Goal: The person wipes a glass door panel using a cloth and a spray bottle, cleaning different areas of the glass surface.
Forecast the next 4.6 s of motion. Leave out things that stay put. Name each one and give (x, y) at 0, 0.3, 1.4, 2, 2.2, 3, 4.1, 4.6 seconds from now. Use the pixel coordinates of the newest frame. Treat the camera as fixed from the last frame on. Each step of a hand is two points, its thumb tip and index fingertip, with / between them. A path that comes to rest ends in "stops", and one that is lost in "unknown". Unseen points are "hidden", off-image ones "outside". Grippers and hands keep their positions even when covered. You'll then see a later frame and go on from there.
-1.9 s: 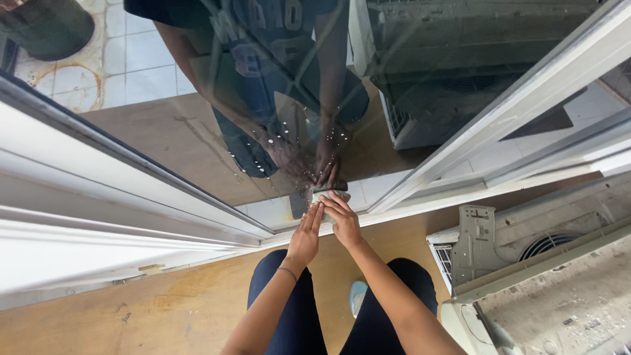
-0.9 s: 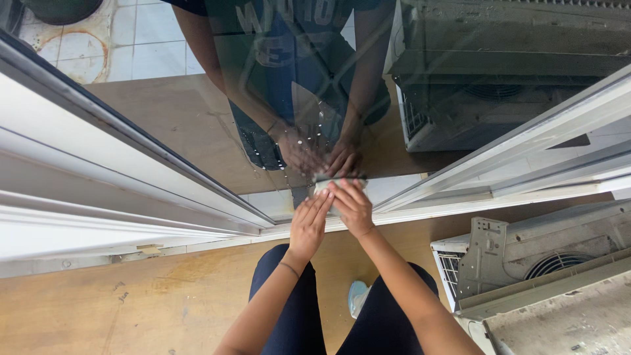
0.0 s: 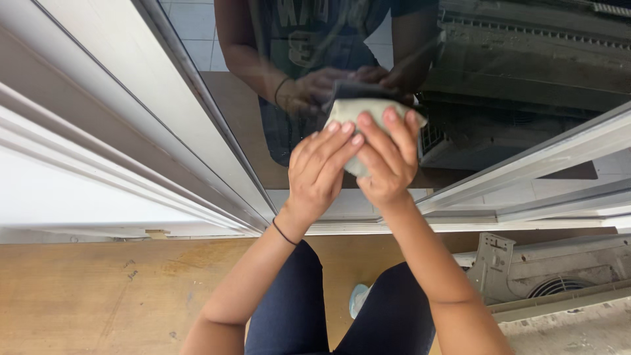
pale green cloth: (370, 126) (341, 177) (309, 146) (289, 184) (281, 135) (282, 176) (247, 139) (285, 198)
left hand: (340, 149)/(359, 134) (319, 194)/(329, 181) (285, 170)/(295, 157) (293, 208)/(288, 183) (282, 170)/(282, 147) (274, 205)/(265, 182) (219, 169)/(215, 165) (274, 220)/(269, 206)
right hand: (354, 143)/(351, 133) (333, 185)/(327, 179) (297, 164)/(293, 157) (301, 193)/(290, 186) (295, 161)/(286, 148) (277, 191)/(268, 183) (222, 166)/(214, 160) (272, 209)/(269, 204)

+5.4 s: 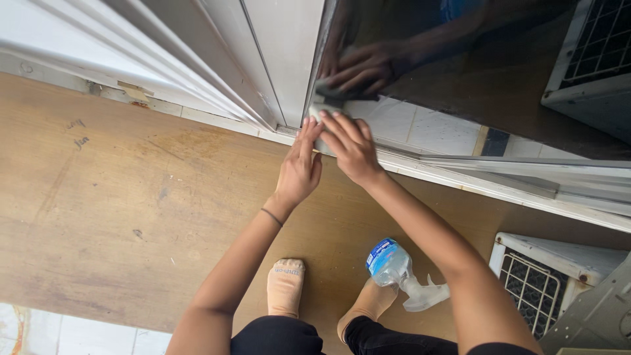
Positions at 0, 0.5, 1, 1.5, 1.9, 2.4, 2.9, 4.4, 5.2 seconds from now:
pale green cloth: (327, 122) (378, 54) (333, 129) (333, 138) (446, 99) (380, 136) (363, 146) (398, 151) (541, 146)
left hand: (314, 154)/(319, 121) (314, 92)/(336, 58) (305, 164)/(314, 136) (316, 161)/(329, 131) (391, 127)/(424, 110) (340, 166)/(362, 142) (341, 164)/(356, 139) (358, 174)/(378, 157) (485, 158)/(527, 152)
right hand: (327, 133)/(319, 129) (337, 78)/(334, 63) (321, 145)/(314, 133) (337, 151)/(325, 145) (419, 111)/(418, 108) (364, 150)/(362, 142) (354, 159)/(346, 149) (391, 170)/(386, 162) (501, 142)/(506, 146)

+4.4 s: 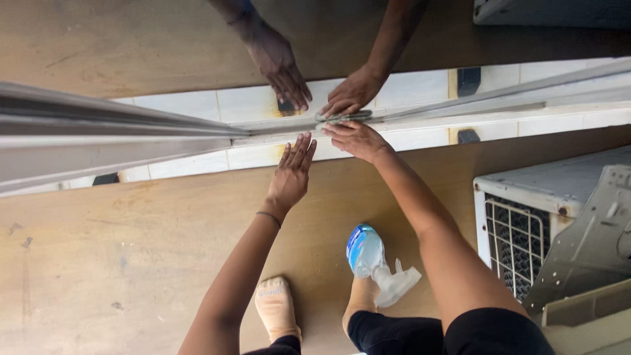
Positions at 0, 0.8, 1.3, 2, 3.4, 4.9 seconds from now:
pale green cloth: (342, 121) (434, 70) (367, 115) (375, 136) (391, 147) (374, 118)
left hand: (301, 166)/(312, 140) (378, 111)/(414, 87) (329, 156)/(348, 130) (339, 139)/(331, 113) (375, 133)/(383, 115) (338, 149)/(343, 126)
right hand: (343, 143)/(335, 137) (395, 82)/(400, 85) (356, 135)/(352, 127) (391, 137)/(390, 124) (393, 154)/(399, 145) (396, 113)/(376, 106)

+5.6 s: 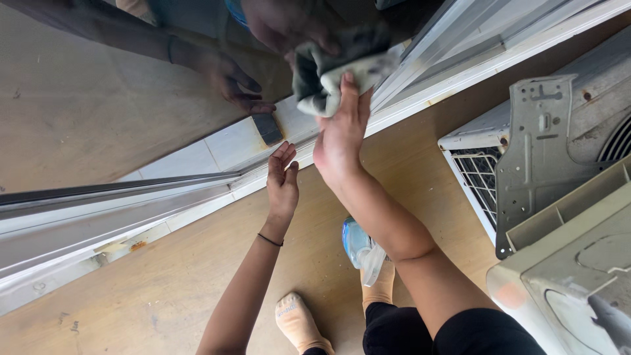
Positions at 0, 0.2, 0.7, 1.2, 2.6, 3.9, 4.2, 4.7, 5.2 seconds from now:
pale green cloth: (347, 83) (380, 38) (360, 94) (339, 122) (341, 107) (330, 111) (360, 96) (213, 167) (184, 185)
left hand: (294, 166)/(288, 145) (294, 168)/(288, 148) (298, 167)/(294, 146) (293, 174)/(288, 159) (320, 128)/(327, 122) (317, 122)/(325, 117) (340, 108)/(349, 106) (205, 193)/(221, 177) (193, 212)/(178, 199)
right hand: (352, 84)/(360, 71) (361, 49)/(417, 20) (343, 110)/(367, 93) (347, 118)/(340, 115) (344, 109)/(342, 101) (350, 103)/(338, 95) (370, 91)/(366, 81) (201, 201)/(193, 177) (206, 203)/(184, 196)

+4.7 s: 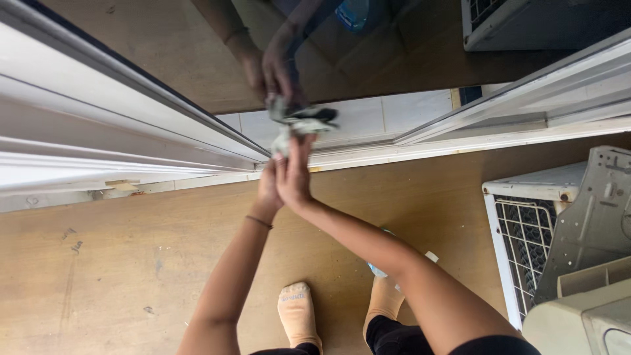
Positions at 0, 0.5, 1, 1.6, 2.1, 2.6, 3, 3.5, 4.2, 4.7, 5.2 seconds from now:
pale green cloth: (301, 130) (265, 136) (428, 105) (441, 101) (270, 126) (296, 121) (464, 95) (502, 91) (228, 107) (308, 81) (591, 56)
left hand: (279, 152)/(295, 143) (265, 162)/(254, 147) (418, 144)/(418, 114) (410, 156)/(412, 117) (277, 171)/(253, 144) (309, 161)/(282, 133) (441, 144)/(460, 109) (477, 135)/(497, 101) (229, 155)/(204, 133) (305, 139)/(294, 104) (553, 94)/(614, 69)
right hand: (280, 155)/(290, 129) (273, 161)/(260, 146) (433, 129)/(416, 114) (400, 130)/(418, 109) (272, 154)/(255, 139) (300, 144)/(286, 133) (434, 115)/(449, 98) (451, 119)/(464, 98) (233, 139)/(207, 128) (306, 117)/(301, 103) (492, 86)/(520, 68)

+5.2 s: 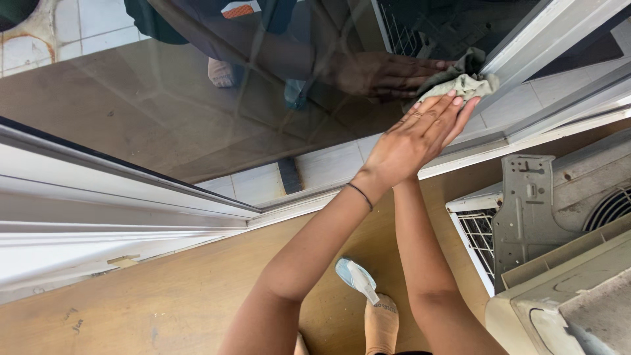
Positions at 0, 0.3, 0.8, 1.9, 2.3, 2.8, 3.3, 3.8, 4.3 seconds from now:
pale green cloth: (459, 89) (449, 86) (223, 117) (514, 48) (504, 16) (107, 104) outside outside outside
left hand: (444, 118)/(472, 96) (429, 117)/(458, 96) (226, 171)/(203, 144) (485, 87)/(541, 60) (442, 102)/(459, 56) (161, 144)/(110, 134) (288, 68)/(280, 12) (526, 56)/(580, 8) (363, 47)/outside
right hand: (405, 119)/(422, 103) (387, 117)/(404, 101) (222, 159)/(214, 141) (452, 94)/(491, 73) (457, 91)/(493, 43) (138, 148)/(99, 126) (293, 54)/(299, 11) (508, 36)/(580, 23) (364, 28)/outside

